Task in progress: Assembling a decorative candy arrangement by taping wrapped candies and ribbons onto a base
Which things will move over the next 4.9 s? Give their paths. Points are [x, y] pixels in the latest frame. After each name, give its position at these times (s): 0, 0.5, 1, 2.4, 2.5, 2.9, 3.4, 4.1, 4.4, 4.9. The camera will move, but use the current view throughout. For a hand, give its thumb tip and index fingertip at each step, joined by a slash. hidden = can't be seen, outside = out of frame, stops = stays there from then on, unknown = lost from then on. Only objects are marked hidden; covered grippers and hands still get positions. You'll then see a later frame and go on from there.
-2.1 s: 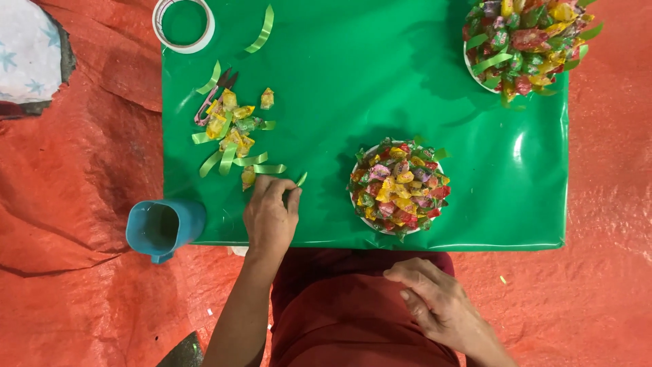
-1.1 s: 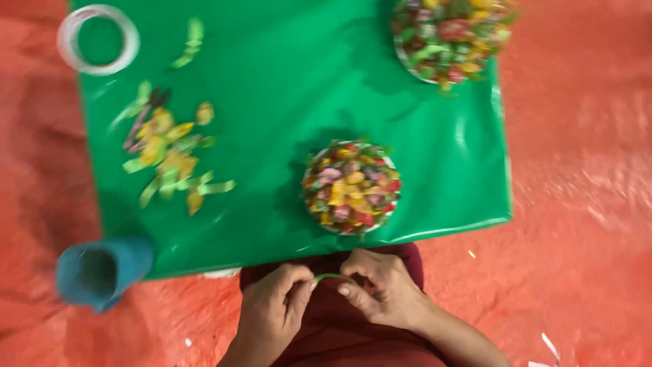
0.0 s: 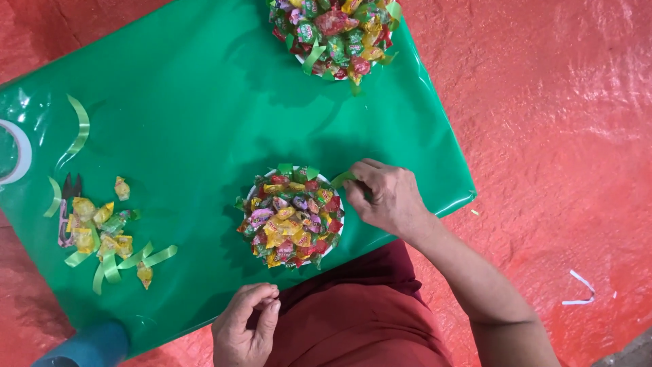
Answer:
left hand: [278, 305]/[274, 291] [275, 303]/[271, 290] [273, 305]/[269, 291] [330, 191]/[339, 205] [329, 187]/[337, 203] [329, 188]/[332, 200] [328, 189]/[325, 205] [328, 190]/[324, 207] [328, 189]/[325, 207] [328, 185]/[334, 202]
right hand: [354, 186]/[355, 189] [357, 181]/[360, 186] [352, 188]/[345, 192] [348, 187]/[361, 197] [347, 186]/[360, 197] [343, 188]/[360, 197] [344, 186]/[364, 195] [338, 194]/[357, 201] [336, 194]/[357, 203] [346, 194]/[362, 201]

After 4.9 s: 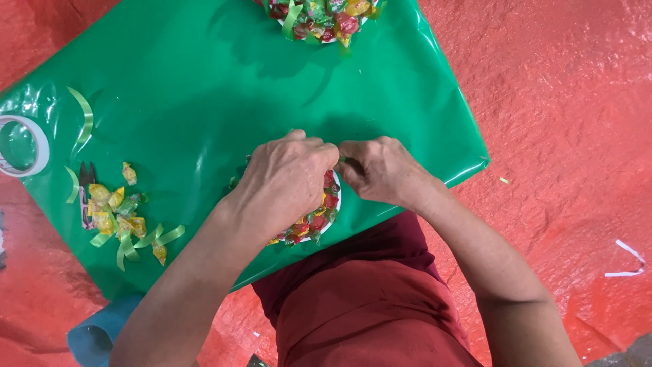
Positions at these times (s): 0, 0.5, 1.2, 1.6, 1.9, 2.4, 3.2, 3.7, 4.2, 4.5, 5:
candy arrangement on white plate: [293, 199] [293, 199] [305, 196] [304, 188] [300, 190] [306, 197] stops
long green ribbon strip: [87, 115] [87, 115] [87, 115] [87, 115] [87, 115] [107, 108] [132, 98] [124, 181] [374, 312] [390, 148] [315, 134]
left hand: [314, 157]/[322, 175] [224, 238]/[232, 224] [227, 184]/[241, 165] [233, 209]/[239, 186] [263, 253]/[260, 219] [122, 95]/[101, 82] [117, 110]/[94, 107] [136, 207]/[101, 184] [355, 320]/[326, 304] [276, 295]/[245, 283] [258, 291]/[243, 286]
right hand: [340, 165]/[358, 172] [345, 164]/[338, 163] [390, 244]/[388, 190] [391, 199]/[390, 144] [371, 141]/[357, 99] [402, 143]/[392, 120] [401, 127]/[387, 118] [403, 143]/[387, 138] [364, 311]/[368, 313] [389, 157]/[381, 156] [327, 126]/[312, 126]

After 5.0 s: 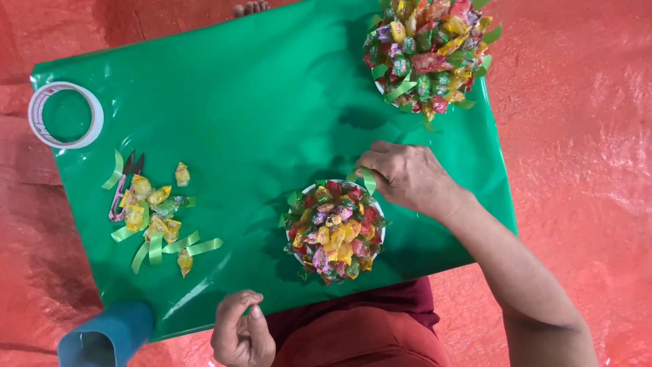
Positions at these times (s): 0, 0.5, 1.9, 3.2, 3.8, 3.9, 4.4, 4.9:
long green ribbon strip: [366, 176] [364, 182] [345, 181] hidden hidden hidden hidden hidden
green ribbon strip: [115, 170] [115, 170] [115, 170] [115, 170] [340, 316] [360, 314] [413, 197] [379, 187]
left hand: [257, 307]/[248, 300] [264, 297]/[256, 290] [263, 290]/[256, 281] [108, 171]/[81, 157] [315, 316]/[294, 304] [336, 320]/[317, 308] [262, 289]/[244, 264] [253, 270]/[242, 249]
right hand: [375, 172]/[364, 169] [370, 179]/[360, 176] [365, 188]/[354, 168] [438, 217]/[437, 206] [378, 314]/[378, 302] [365, 327]/[367, 309] [428, 204]/[426, 204] [394, 189]/[393, 189]

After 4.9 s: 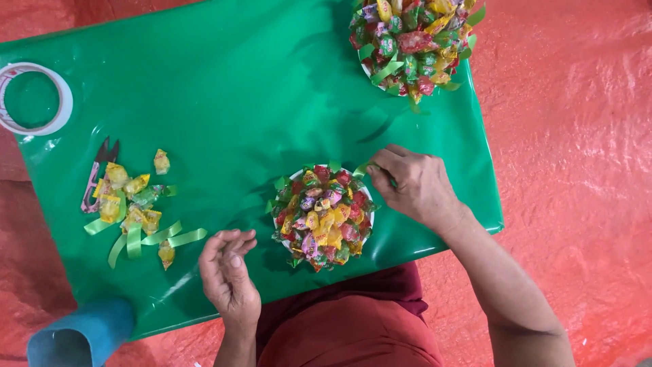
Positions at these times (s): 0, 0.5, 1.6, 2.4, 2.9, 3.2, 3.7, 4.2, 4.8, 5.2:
green ribbon strip: [364, 168] [360, 169] [314, 149] [347, 330] [395, 258] [387, 215] [377, 165] [384, 153] [375, 158] [362, 161]
left hand: [237, 256]/[225, 234] [239, 255]/[226, 233] [245, 253]/[230, 233] [374, 316]/[374, 307] [411, 284]/[423, 270] [419, 252]/[439, 240] [364, 160]/[367, 171] [369, 164]/[365, 159] [350, 167]/[365, 160] [339, 173]/[386, 131]
right hand: [379, 169]/[378, 169] [370, 173]/[367, 172] [349, 143]/[340, 129] [376, 314]/[372, 308] [401, 269]/[402, 269] [403, 249]/[397, 238] [386, 166]/[386, 167] [388, 155]/[389, 171] [390, 160]/[390, 168] [372, 164]/[375, 173]

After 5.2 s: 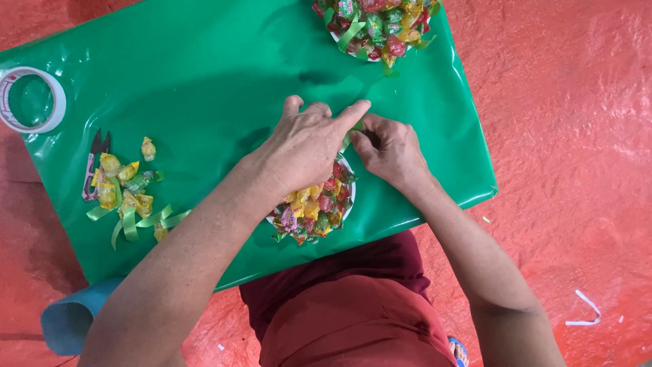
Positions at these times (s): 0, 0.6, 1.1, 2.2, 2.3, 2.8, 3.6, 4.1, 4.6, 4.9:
green ribbon strip: [349, 136] [346, 139] [353, 130] hidden hidden [345, 133] [340, 134] [337, 142] [337, 146] hidden
left hand: [322, 149]/[363, 100] [320, 148]/[360, 107] [318, 149]/[360, 105] [333, 143]/[368, 117] [332, 143]/[367, 114] [325, 123]/[351, 81] [234, 238]/[206, 208] [236, 234]/[214, 206] [230, 229]/[208, 203] [218, 206]/[213, 176]
right hand: [356, 136]/[360, 145] [355, 134]/[357, 145] [354, 137]/[358, 150] [353, 139]/[358, 155] [354, 140]/[359, 155] [350, 145]/[359, 153] [348, 145]/[345, 145] [345, 150]/[340, 148] [384, 154]/[376, 148] [397, 214]/[396, 173]

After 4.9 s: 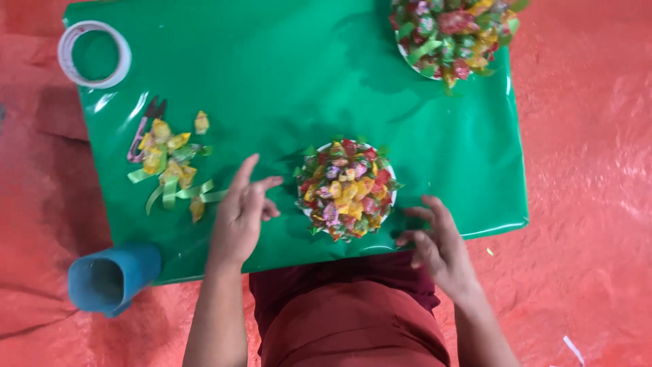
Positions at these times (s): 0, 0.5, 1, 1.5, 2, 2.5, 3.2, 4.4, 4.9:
candy arrangement on white plate: [346, 189] [350, 188] [351, 186] [332, 189] stops
green ribbon strip: [169, 193] [169, 193] [169, 193] [169, 193] [163, 200] [278, 253] [394, 149] [330, 143] [327, 147]
left hand: [256, 188]/[252, 158] [276, 180]/[278, 161] [309, 248]/[303, 212] [176, 208]/[160, 191] [186, 204]/[173, 191] [267, 251]/[282, 236] [266, 249]/[262, 237] [248, 208]/[250, 198] [248, 207]/[250, 197]
right hand: [421, 231]/[427, 193] [410, 223]/[418, 180] [401, 156]/[398, 122] [435, 171]/[435, 151] [434, 173]/[430, 155] [372, 269]/[376, 255] [413, 154]/[412, 151] [346, 149]/[345, 144] [345, 151]/[338, 146]

